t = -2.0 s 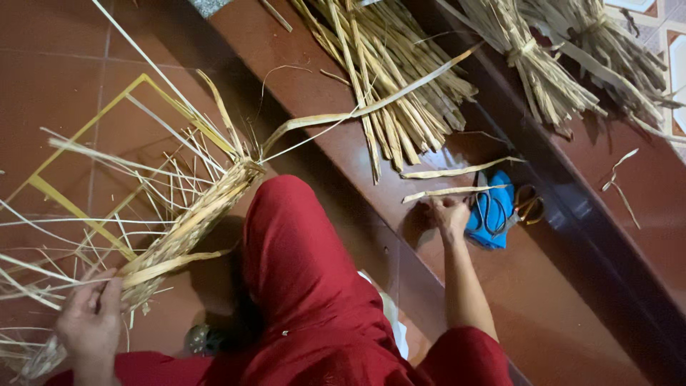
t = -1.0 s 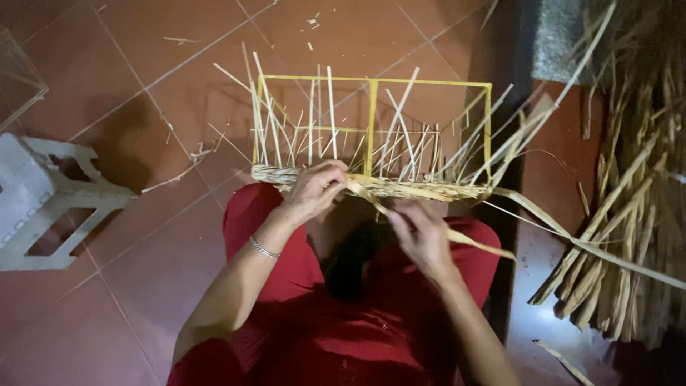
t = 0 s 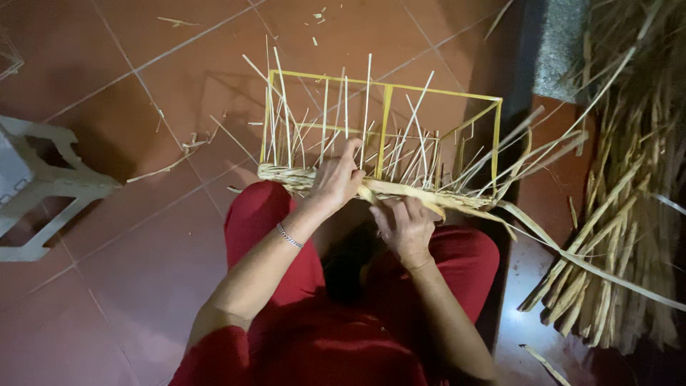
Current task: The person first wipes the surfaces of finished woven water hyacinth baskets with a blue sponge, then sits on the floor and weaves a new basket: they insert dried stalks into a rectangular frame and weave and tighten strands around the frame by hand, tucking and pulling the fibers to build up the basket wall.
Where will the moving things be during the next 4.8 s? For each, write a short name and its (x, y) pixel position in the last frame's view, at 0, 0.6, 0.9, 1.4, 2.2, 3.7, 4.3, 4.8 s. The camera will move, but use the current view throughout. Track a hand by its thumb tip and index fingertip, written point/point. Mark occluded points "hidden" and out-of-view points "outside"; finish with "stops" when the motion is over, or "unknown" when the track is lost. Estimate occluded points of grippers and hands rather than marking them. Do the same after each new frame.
short dried water hyacinth stalk: (445, 205) (413, 198) (425, 234) (379, 177) (387, 178) (410, 225) (435, 215) (425, 207)
left hand: (359, 171)/(359, 146) (352, 192)/(374, 174) (367, 170)/(363, 176) (369, 163)/(369, 163) (358, 182)/(366, 171) (357, 181)/(366, 176) (389, 175)/(389, 167) (371, 183)/(386, 171)
right hand: (375, 208)/(386, 199) (410, 224)/(403, 226) (444, 218)/(396, 201) (392, 136)/(393, 121) (407, 154)/(406, 162) (487, 278)/(460, 261) (394, 230)/(408, 209) (398, 223)/(405, 210)

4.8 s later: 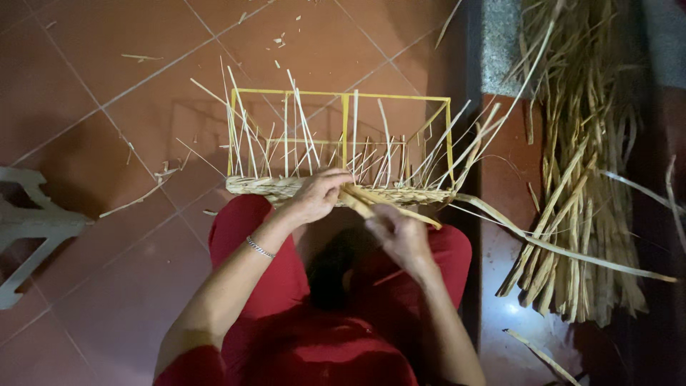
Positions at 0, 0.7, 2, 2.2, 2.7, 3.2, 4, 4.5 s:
short dried water hyacinth stalk: (394, 207) (407, 203) (407, 213) (404, 207) (402, 225) (407, 206) (412, 216) (409, 227)
left hand: (341, 190)/(354, 177) (352, 195)/(349, 185) (357, 177)/(352, 148) (357, 180)/(363, 169) (356, 214)/(376, 190) (366, 195)/(367, 185) (369, 181)/(364, 175) (365, 181)/(366, 166)
right hand: (370, 225)/(376, 211) (387, 199)/(393, 190) (377, 212)/(391, 210) (378, 219)/(384, 211) (389, 234)/(384, 217) (418, 203)/(434, 206) (381, 201)/(390, 202) (449, 213)/(469, 213)

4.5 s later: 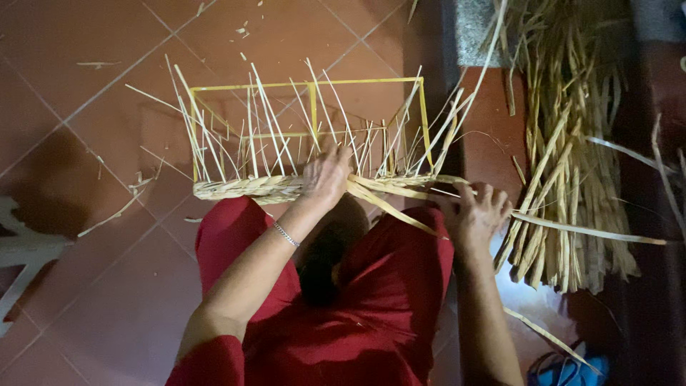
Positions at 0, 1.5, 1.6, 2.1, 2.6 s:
short dried water hyacinth stalk: (394, 211) (407, 204) (410, 203) (416, 199) (395, 206)
left hand: (345, 168)/(344, 153) (364, 182)/(363, 176) (365, 177)/(361, 175) (369, 163)/(360, 148) (368, 178)/(376, 173)
right hand: (432, 193)/(452, 191) (372, 169)/(386, 166) (371, 169)/(387, 169) (390, 187)/(399, 185) (387, 207)/(393, 201)

